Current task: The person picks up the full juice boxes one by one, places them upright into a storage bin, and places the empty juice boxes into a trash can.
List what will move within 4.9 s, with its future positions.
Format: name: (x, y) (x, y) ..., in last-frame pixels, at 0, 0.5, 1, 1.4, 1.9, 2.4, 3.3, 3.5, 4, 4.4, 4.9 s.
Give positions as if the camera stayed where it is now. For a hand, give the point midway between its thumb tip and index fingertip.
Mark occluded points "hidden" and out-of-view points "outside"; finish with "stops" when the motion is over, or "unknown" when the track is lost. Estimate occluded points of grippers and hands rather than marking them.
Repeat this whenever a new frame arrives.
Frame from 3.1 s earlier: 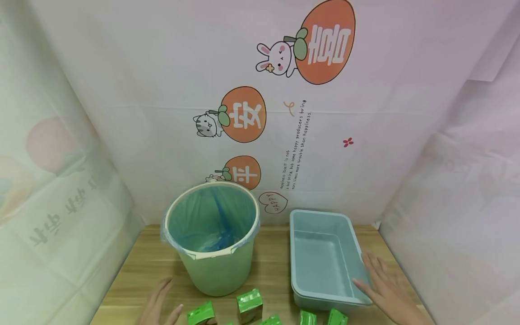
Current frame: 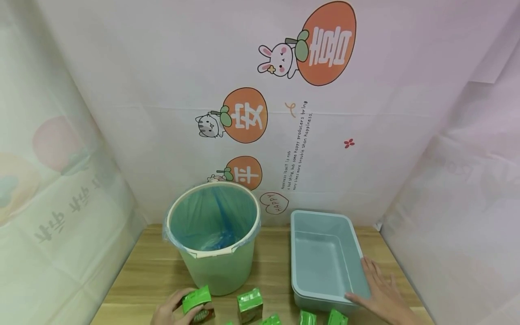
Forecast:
green and brown juice box: (198, 304) (214, 292) (241, 275) (272, 265) (301, 256) (327, 256) (346, 270) (347, 274) (351, 282) (348, 283) (345, 282)
left hand: (205, 298) (221, 285) (251, 269) (281, 258) (311, 248) (336, 248) (353, 266) (353, 270) (356, 283) (352, 283) (348, 281)

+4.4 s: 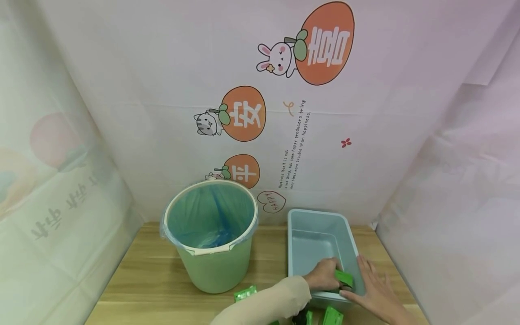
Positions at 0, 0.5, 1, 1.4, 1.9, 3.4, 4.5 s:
left hand: (347, 281) (344, 279) (345, 279) (343, 270) (336, 254) (272, 273) (250, 301)

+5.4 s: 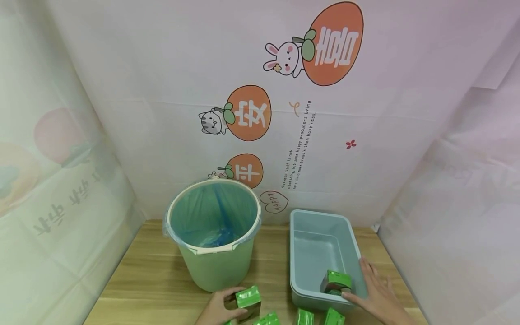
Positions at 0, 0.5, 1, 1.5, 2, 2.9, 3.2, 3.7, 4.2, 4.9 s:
green and brown juice box: (249, 302) (249, 302) (250, 301) (250, 290) (262, 274) (285, 272) (290, 269) (308, 257) (319, 257) (317, 268)
left hand: (252, 299) (253, 301) (254, 300) (255, 287) (265, 271) (290, 267) (294, 262) (312, 251) (323, 251) (324, 263)

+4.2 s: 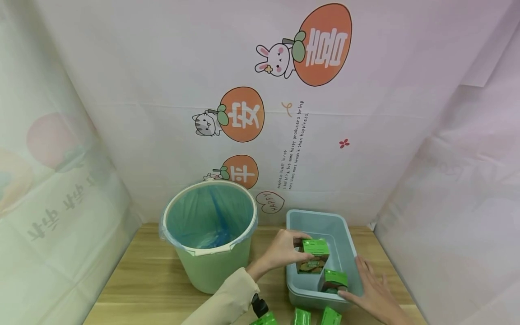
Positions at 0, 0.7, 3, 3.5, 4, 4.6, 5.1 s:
green and brown juice box: (314, 255) (313, 266) (313, 282) (311, 282) (309, 282) stops
left hand: (319, 250) (320, 261) (311, 279) (309, 278) unknown

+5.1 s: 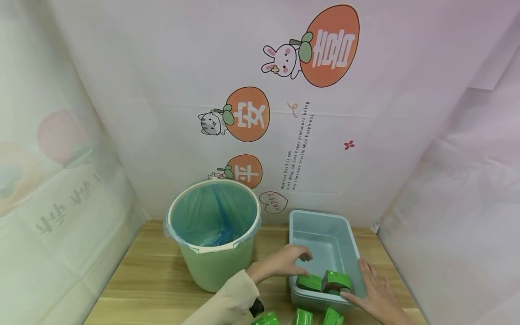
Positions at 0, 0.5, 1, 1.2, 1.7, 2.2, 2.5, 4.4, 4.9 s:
left hand: (317, 268) (305, 271) (284, 288) (278, 299) (268, 311) (259, 318) (254, 319) unknown

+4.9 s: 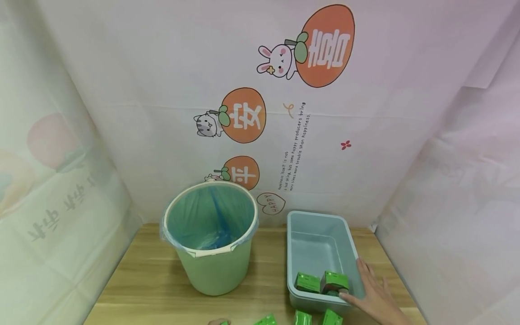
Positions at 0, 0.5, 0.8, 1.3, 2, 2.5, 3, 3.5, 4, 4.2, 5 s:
green and brown juice box: hidden (226, 316) (232, 313) (243, 302) (260, 277) (280, 258) (299, 245) (310, 246) (313, 248) (314, 251) (314, 253)

